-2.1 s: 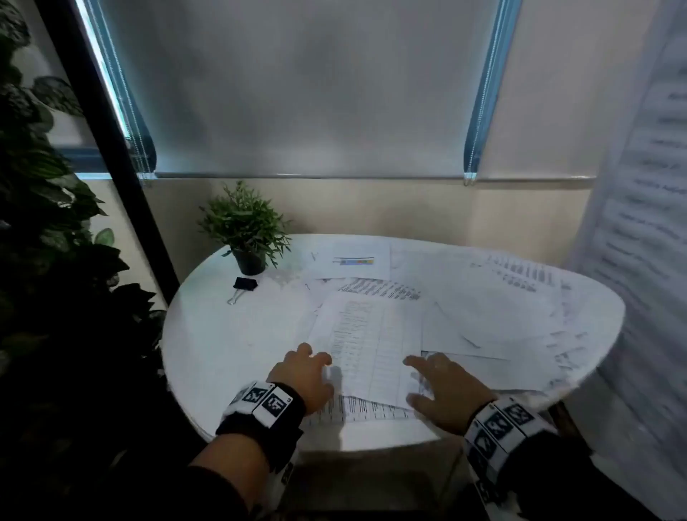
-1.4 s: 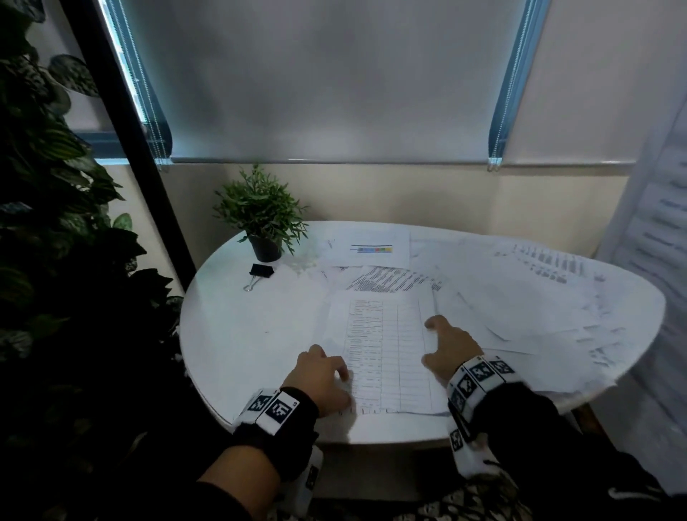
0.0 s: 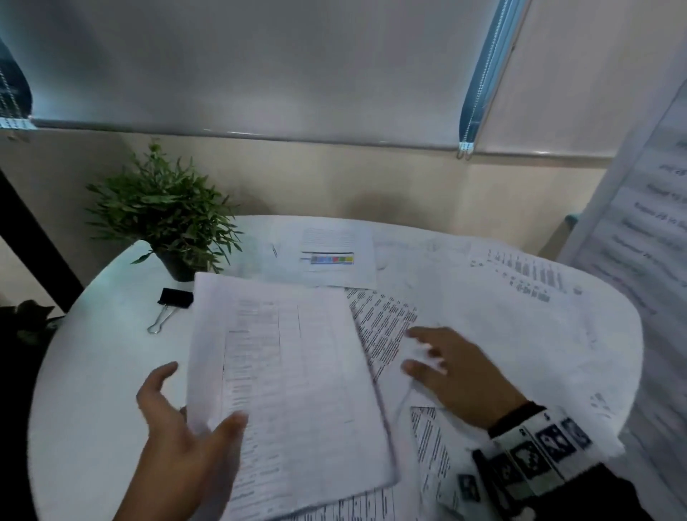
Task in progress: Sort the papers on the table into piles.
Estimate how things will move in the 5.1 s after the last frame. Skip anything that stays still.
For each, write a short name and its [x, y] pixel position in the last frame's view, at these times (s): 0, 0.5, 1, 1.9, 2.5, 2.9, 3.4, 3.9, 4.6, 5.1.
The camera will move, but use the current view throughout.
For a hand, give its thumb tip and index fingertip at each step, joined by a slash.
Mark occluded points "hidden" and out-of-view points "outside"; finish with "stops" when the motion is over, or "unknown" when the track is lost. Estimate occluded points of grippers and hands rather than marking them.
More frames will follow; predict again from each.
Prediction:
sheet with printed grid form: [290, 392] [282, 462] [238, 512] [238, 512] hidden hidden hidden hidden hidden hidden
sheet with dark grey figure: hidden [499, 343] [269, 429] [298, 448] [247, 468] [247, 468] [247, 468] hidden hidden hidden
sheet with colourful chart: [331, 257] [331, 257] [331, 257] [331, 257] [330, 267] [341, 292] [360, 308] [239, 486] [252, 509] outside
sheet with dense text table: [381, 328] [381, 328] [381, 328] [381, 328] [381, 328] [381, 328] [381, 328] [381, 328] [411, 261] [288, 458]
left hand: [244, 415]/[189, 359] [216, 487]/[247, 464] [189, 443]/[208, 439] [217, 454]/[197, 423] [198, 475]/[210, 448] [195, 487]/[205, 442] [178, 507]/[192, 457] [172, 456]/[192, 457] [149, 493]/[175, 471] [136, 469]/[127, 438]
right hand: [403, 359]/[401, 328] [487, 335]/[463, 280] [355, 443]/[330, 409] [341, 490]/[306, 443] [349, 288]/[346, 280] [357, 329]/[360, 314] [354, 350]/[354, 344] outside [435, 263]/[466, 223] [312, 383]/[302, 327]

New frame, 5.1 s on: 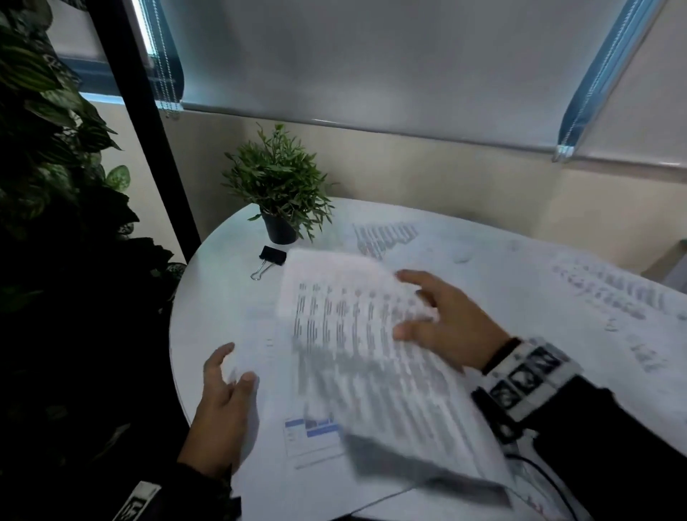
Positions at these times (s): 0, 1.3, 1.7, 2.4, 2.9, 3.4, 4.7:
sheet with dense text table: [381, 365] [267, 438] [267, 438] hidden hidden hidden hidden
sheet with half-empty table: hidden [331, 386] [345, 415] [335, 414] hidden hidden hidden
sheet with dense text table: hidden hidden [548, 340] [466, 266] [337, 407] [331, 407] hidden
left hand: [249, 367]/[244, 343] [245, 354]/[296, 375] [279, 384]/[268, 350] [282, 399]/[284, 377] [282, 391]/[255, 361] [276, 399]/[278, 390] [308, 410]/[281, 374]
right hand: [393, 330]/[393, 280] [382, 381]/[372, 341] [474, 348]/[501, 309] [495, 220]/[504, 201] [424, 340]/[426, 300] [487, 297]/[487, 288] [383, 353]/[383, 324]

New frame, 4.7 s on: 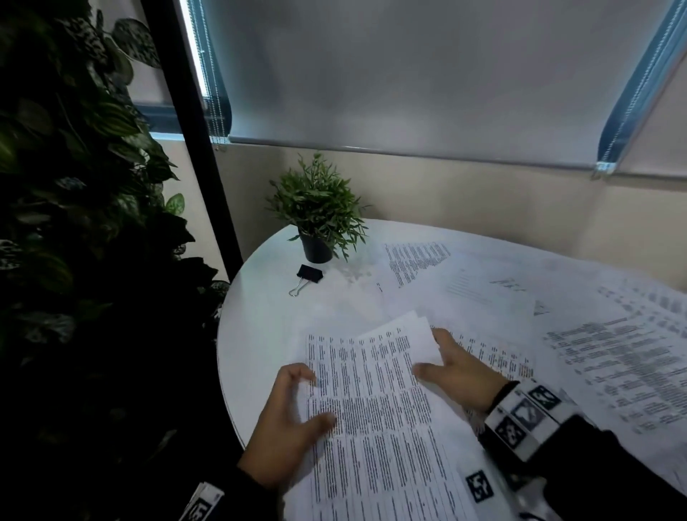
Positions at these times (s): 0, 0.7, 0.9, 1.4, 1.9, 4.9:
stack of printed sheets: [374, 419] [346, 333] [322, 309] [324, 329] [272, 380] [268, 354]
left hand: [344, 422]/[319, 386] [291, 343]/[269, 309] [257, 341]/[245, 314] [275, 370]/[265, 347] [198, 392]/[206, 368] [365, 438]/[379, 394]
right hand: [416, 370]/[416, 341] [400, 338]/[403, 309] [396, 336]/[396, 311] [394, 355]/[392, 332] [411, 379]/[419, 335] [550, 324]/[564, 295]

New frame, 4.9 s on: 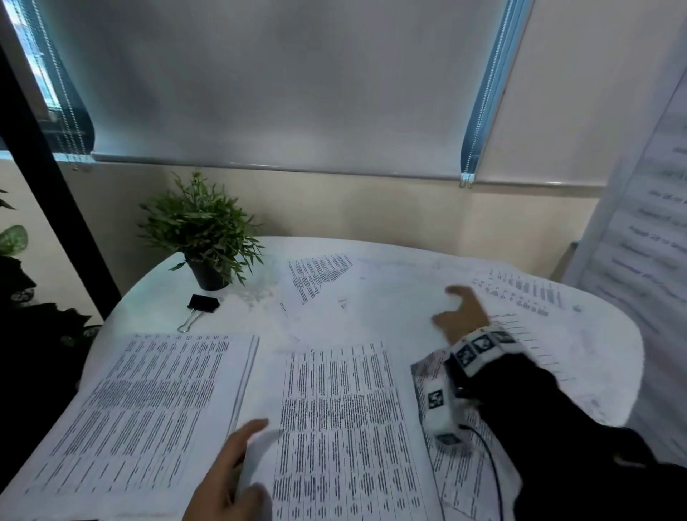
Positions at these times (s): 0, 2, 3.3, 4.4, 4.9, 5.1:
bundle of printed table sheets: [338, 430] [351, 440] [325, 445] [293, 372] [310, 374] [302, 356]
left hand: [269, 480]/[278, 427] [272, 502]/[272, 482] [282, 463]/[237, 391] [238, 368]/[205, 327] [243, 393]/[224, 372] [220, 410]/[215, 402]
right hand: [435, 320]/[443, 291] [393, 320]/[366, 305] [425, 404]/[354, 399] [385, 341]/[397, 312] [375, 388]/[372, 351] [361, 371]/[361, 344]

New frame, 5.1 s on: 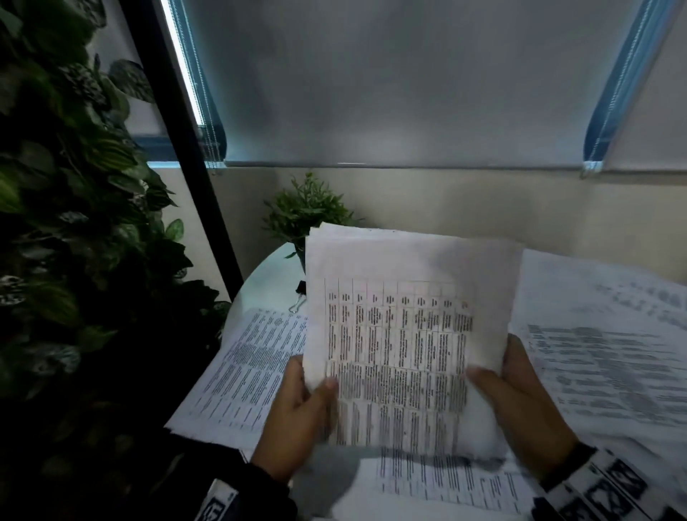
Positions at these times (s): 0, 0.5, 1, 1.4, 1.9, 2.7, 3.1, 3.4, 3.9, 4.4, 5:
bundle of printed table sheets: [406, 344] [255, 395] [301, 366] stops
printed table sheets: [606, 371] [606, 371] [606, 371] [636, 375] [643, 372] [663, 371] [677, 358] [650, 387] [633, 416] [670, 349] [562, 349]
left hand: [332, 381]/[329, 373] [204, 391]/[210, 381] [337, 326]/[331, 318] [542, 383]/[509, 359] [565, 383]/[524, 356] [577, 386]/[521, 337] [555, 344]/[511, 284] [543, 401]/[515, 349] [526, 394]/[510, 361] [539, 319]/[536, 308] [382, 356]/[379, 339]
right hand: [465, 366]/[466, 339] [513, 388]/[516, 354] [684, 411]/[683, 391] outside [685, 368]/outside [676, 342]/[682, 323] outside outside [686, 373]/[686, 368] [658, 273]/[669, 249] [585, 347]/[583, 338]

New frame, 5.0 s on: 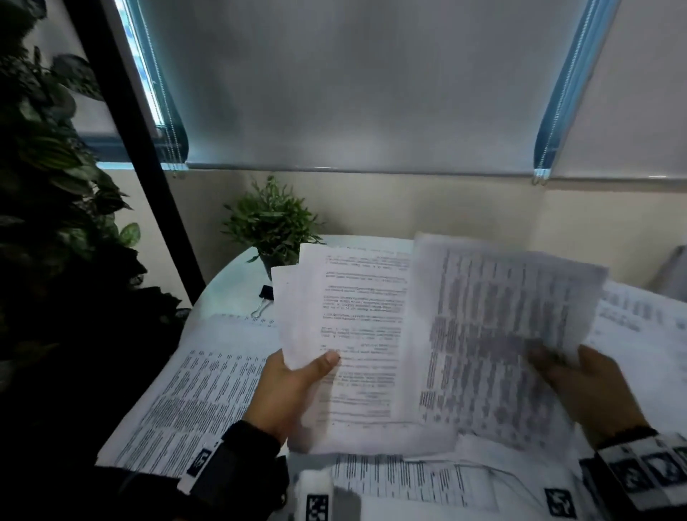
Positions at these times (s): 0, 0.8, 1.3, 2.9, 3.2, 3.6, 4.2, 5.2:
printed table sheets: [499, 344] [548, 350] [505, 401] [518, 412] [414, 284] [345, 327] [355, 356] hidden
sheet with text paragraphs: [360, 338] [405, 413] [405, 413] hidden hidden hidden hidden hidden
blank white sheet: [286, 306] [395, 299] [346, 342] hidden hidden hidden hidden hidden
sheet with dense text table: hidden hidden hidden hidden hidden [534, 360] [547, 267] [358, 402]
left hand: [338, 358]/[335, 341] [362, 304]/[346, 338] [305, 332]/[316, 315] [421, 375]/[416, 370] [350, 318]/[343, 287] [299, 338]/[291, 315] [302, 353]/[288, 303] [302, 399]/[330, 380]
right hand: [527, 342]/[525, 333] [591, 328]/[597, 309] [541, 377]/[537, 364] [578, 492]/[573, 422] [499, 333]/[509, 303] [487, 388]/[500, 339] [574, 289]/[589, 252] [526, 366]/[518, 351]

